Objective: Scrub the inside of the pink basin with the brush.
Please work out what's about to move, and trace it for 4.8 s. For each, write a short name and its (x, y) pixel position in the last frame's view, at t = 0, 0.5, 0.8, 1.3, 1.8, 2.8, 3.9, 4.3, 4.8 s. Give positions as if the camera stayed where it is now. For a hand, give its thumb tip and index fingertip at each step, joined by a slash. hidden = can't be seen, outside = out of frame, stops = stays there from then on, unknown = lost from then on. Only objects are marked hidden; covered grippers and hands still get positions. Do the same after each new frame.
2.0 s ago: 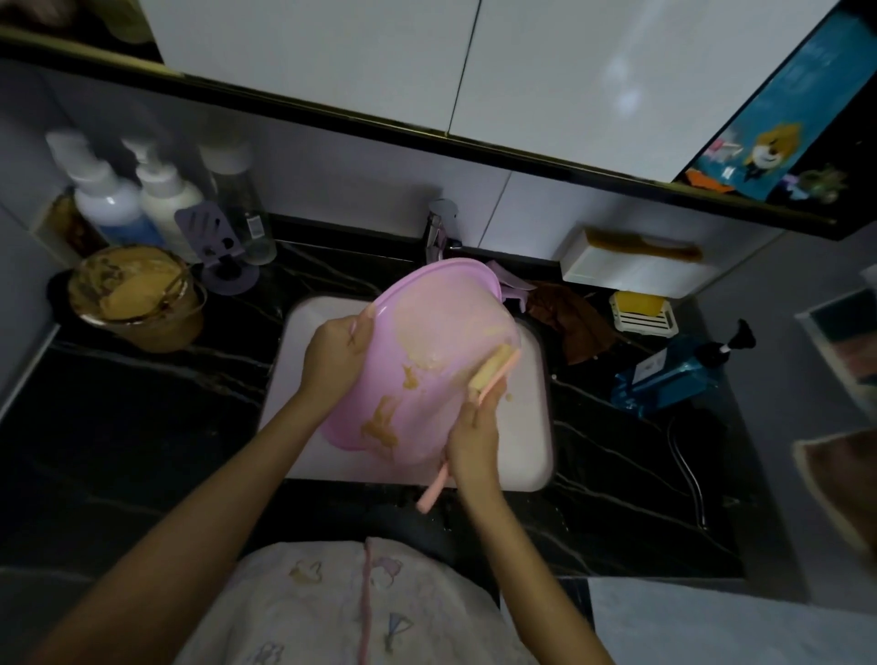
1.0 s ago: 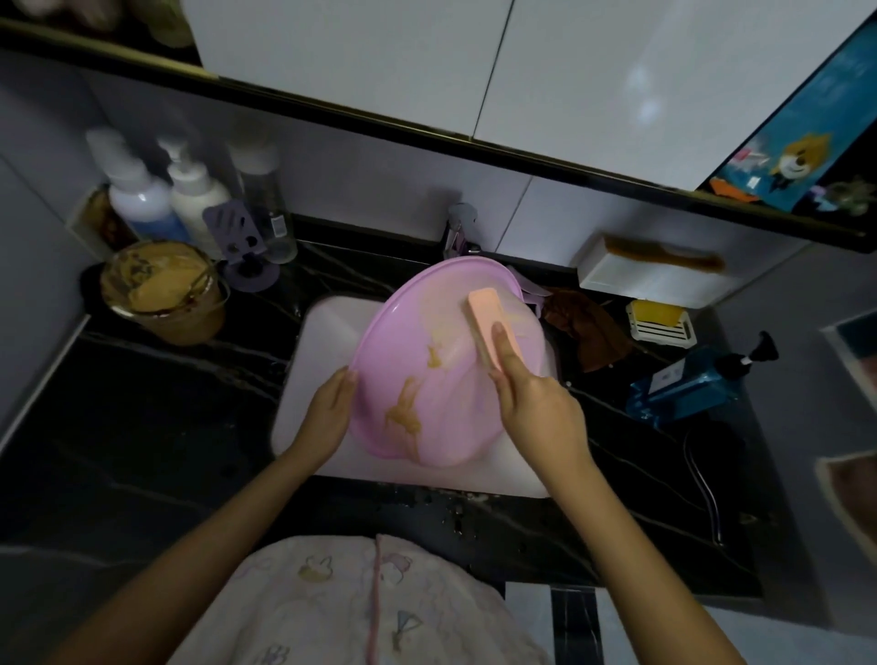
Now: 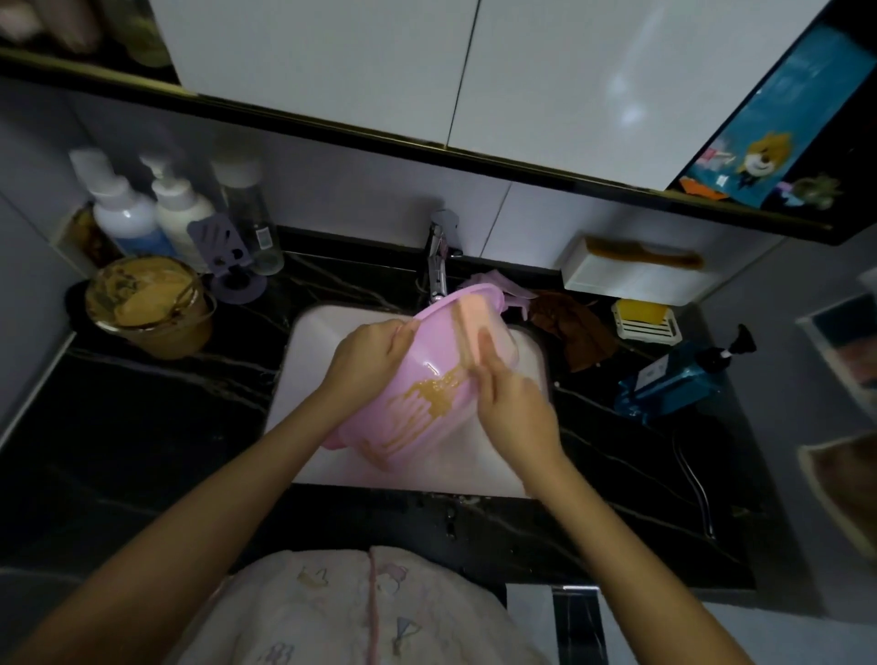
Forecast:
pink plastic basin: (422, 376) (429, 385) (430, 394) (420, 383) (413, 379) (429, 373) (412, 368) (410, 366) (418, 367)
peach-handled scrub brush: (491, 359) (501, 362) (493, 364) (480, 367) (492, 372) (477, 393) (448, 409) (472, 414) (484, 399)
left hand: (412, 318)/(404, 347) (423, 325)/(406, 359) (429, 332)/(415, 366) (418, 322)/(408, 354) (406, 308)/(393, 349) (424, 304)/(403, 345) (388, 292)/(367, 334) (380, 293)/(360, 334) (379, 301)/(363, 343)
right hand: (483, 364)/(488, 327) (496, 356)/(506, 344) unknown

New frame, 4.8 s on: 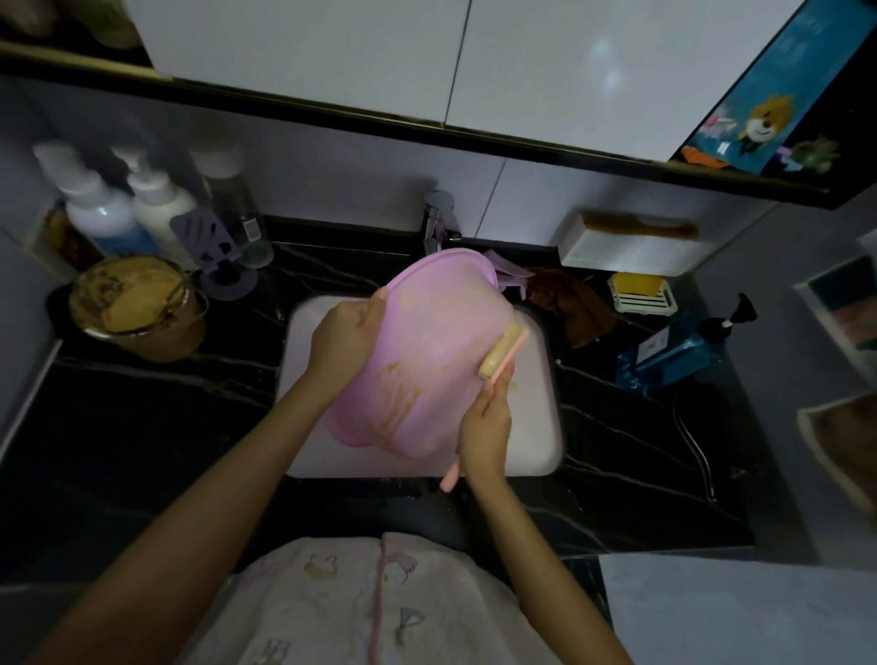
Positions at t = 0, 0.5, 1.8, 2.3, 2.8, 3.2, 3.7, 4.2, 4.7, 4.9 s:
pink plastic basin: (425, 354) (423, 357) (430, 359) (438, 367) (460, 383) (446, 376) (422, 355) (422, 354) (427, 354) (432, 356)
peach-handled scrub brush: (491, 381) (505, 365) (507, 332) (505, 343) (520, 321) (494, 337) (497, 341) (522, 341) (478, 364) (519, 317)
left hand: (381, 290)/(366, 334) (384, 298)/(383, 339) (409, 311)/(396, 337) (420, 318)/(405, 349) (450, 337)/(428, 368) (433, 322)/(416, 359) (392, 296)/(372, 340) (392, 296)/(371, 340) (389, 303)/(374, 346) (402, 301)/(381, 346)
right hand: (485, 391)/(508, 367) (493, 379)/(520, 336) (503, 336)/(511, 297) (506, 333)/(509, 311) (512, 311)/(513, 304) (487, 342)/(488, 329) (493, 349)/(498, 310) (520, 344)/(527, 311) (467, 375)/(491, 332) (511, 316)/(528, 288)

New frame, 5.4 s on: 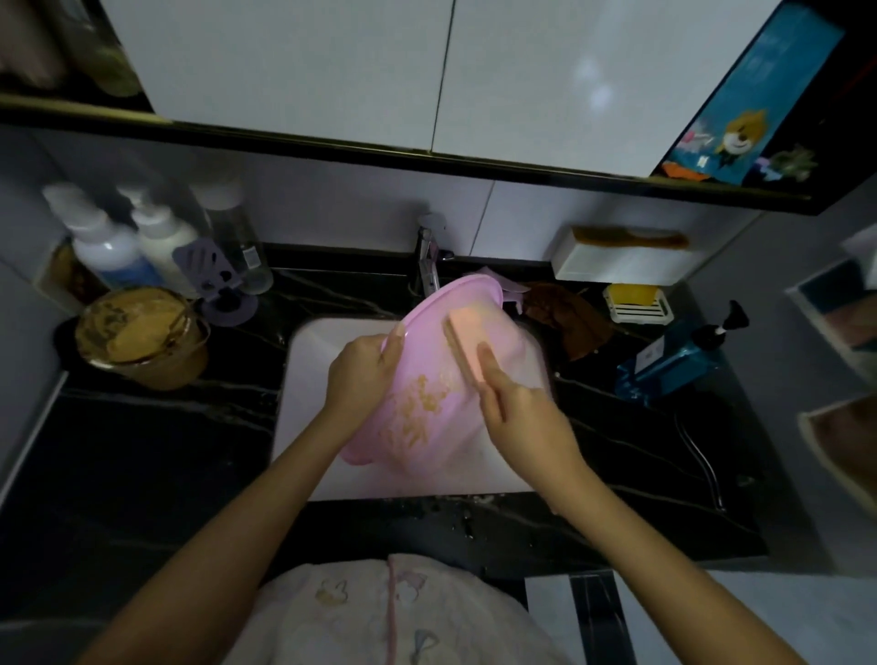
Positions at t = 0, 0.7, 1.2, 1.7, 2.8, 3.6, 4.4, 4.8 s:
peach-handled scrub brush: (480, 370) (513, 337) (467, 376) (509, 369) (474, 371) (495, 415) (469, 453) (444, 478)
left hand: (397, 324)/(381, 370) (419, 337)/(401, 380) (377, 370)/(379, 390) (386, 340)/(391, 361) (382, 328)/(380, 363) (370, 325)/(370, 361) (389, 335)/(376, 373) (391, 341)/(382, 369)
right hand: (482, 383)/(482, 337) (507, 337)/(507, 339) (470, 383)/(474, 329) (513, 377)/(512, 337) (469, 391)/(482, 345) (495, 406)/(500, 389) (479, 410)/(469, 421) (445, 461)/(431, 476)

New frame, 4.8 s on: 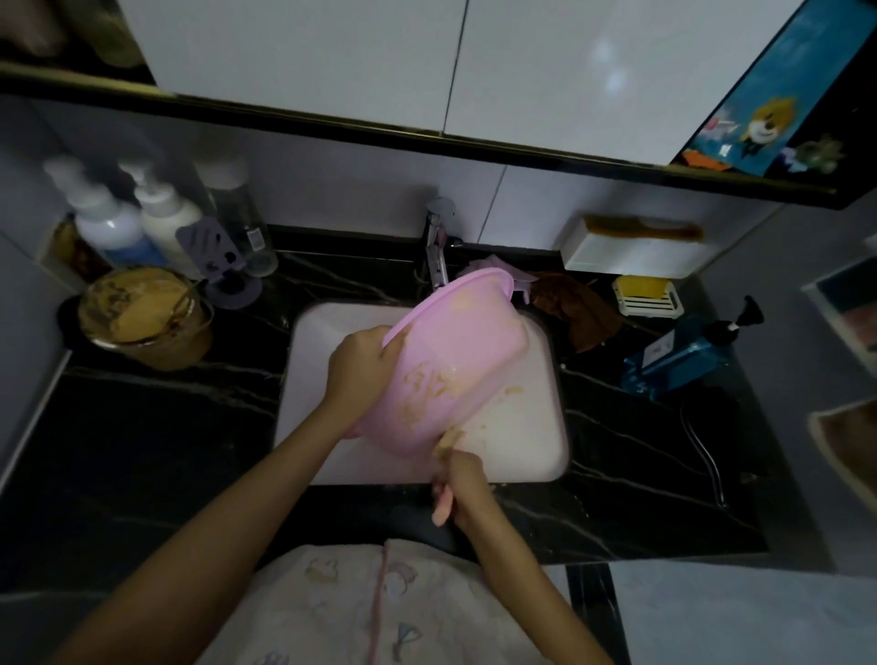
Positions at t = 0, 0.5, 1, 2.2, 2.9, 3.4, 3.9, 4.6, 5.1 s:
pink plastic basin: (438, 361) (427, 361) (438, 365) (420, 373) (413, 368) (414, 363) (417, 353) (423, 345) (436, 358)
peach-handled scrub brush: (447, 466) (477, 424) (468, 364) (498, 342) (517, 349) (447, 346) (434, 352) (453, 351) (471, 385)
left hand: (397, 328)/(387, 356) (382, 306)/(365, 343) (392, 348)/(382, 358) (392, 327)/(387, 355) (383, 306)/(378, 340) (387, 309)/(383, 333) (379, 299)/(382, 328) (388, 284)/(393, 305) (408, 289)/(406, 321)
right hand: (447, 449)/(433, 464) (473, 421)/(482, 386) (464, 378)/(483, 323) (503, 346)/(508, 308) (515, 346)/(528, 315) (452, 354)/(458, 310) (439, 365)/(439, 315) (458, 375)/(470, 320) (482, 405)/(478, 358)

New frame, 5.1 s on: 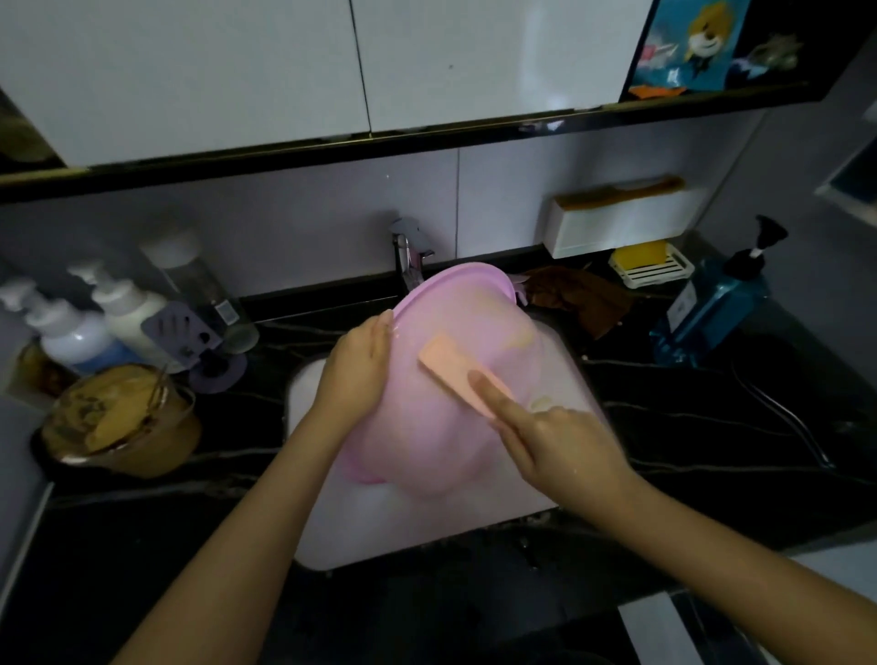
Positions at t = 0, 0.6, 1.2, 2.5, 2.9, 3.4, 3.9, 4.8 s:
pink plastic basin: (436, 378) (425, 371) (433, 381) (451, 382) (450, 377) (452, 371) (442, 383) (477, 390)
peach-handled scrub brush: (480, 395) (510, 389) (504, 382) (537, 411) (460, 483) (437, 455) (507, 349) (563, 346)
left hand: (384, 312)/(391, 347) (378, 306)/(369, 347) (353, 322)/(345, 368) (386, 334)/(383, 365) (395, 323)/(388, 363) (400, 312)/(390, 357) (397, 335)/(389, 373) (455, 346)/(455, 370)
right hand: (498, 415)/(479, 363) (500, 397)/(526, 350) (483, 392)/(523, 359) (531, 404)/(556, 374) (477, 499)/(468, 446) (452, 479)/(442, 436) (506, 364)/(509, 313) (556, 340)/(562, 304)

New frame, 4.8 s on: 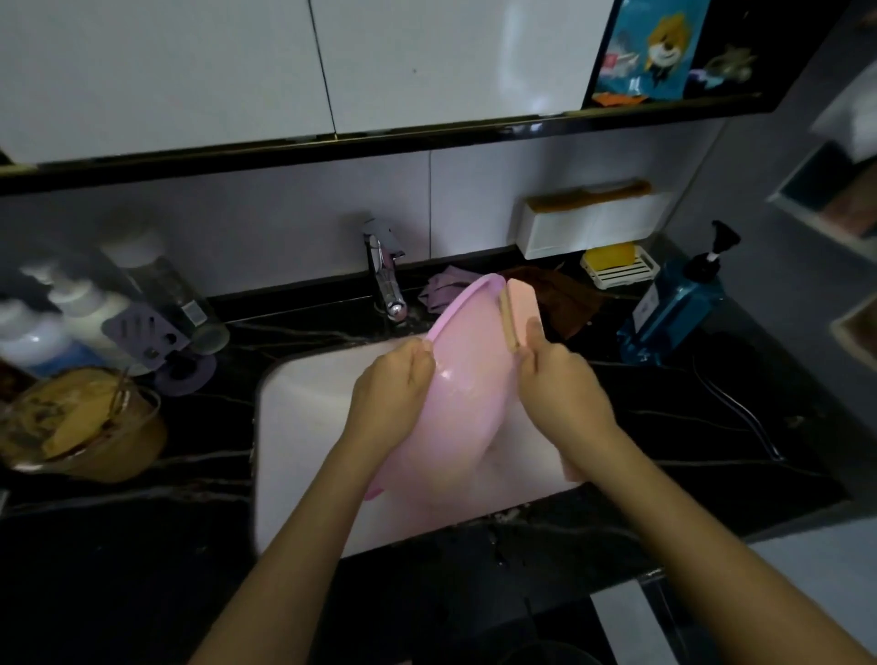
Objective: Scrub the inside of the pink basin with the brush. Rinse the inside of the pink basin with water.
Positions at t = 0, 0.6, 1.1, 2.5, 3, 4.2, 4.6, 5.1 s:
pink plastic basin: (449, 389) (435, 384) (427, 394) (412, 430) stops
peach-handled scrub brush: (530, 346) (460, 406) (548, 490) (604, 461) (523, 373) (511, 369) (530, 379) (516, 379)
left hand: (423, 347)/(425, 371) (399, 335)/(399, 370) (419, 406)/(402, 375) (392, 333)/(400, 335) (388, 266)/(397, 253) (401, 325)/(409, 328) (422, 336)/(439, 344) (428, 334)/(434, 348)
right hand: (523, 340)/(530, 304) (465, 415)/(470, 352) (546, 484)/(542, 454) (600, 459)/(590, 430) (522, 367)/(524, 347) (510, 363)/(507, 350) (528, 372)/(524, 359) (512, 373)/(512, 360)

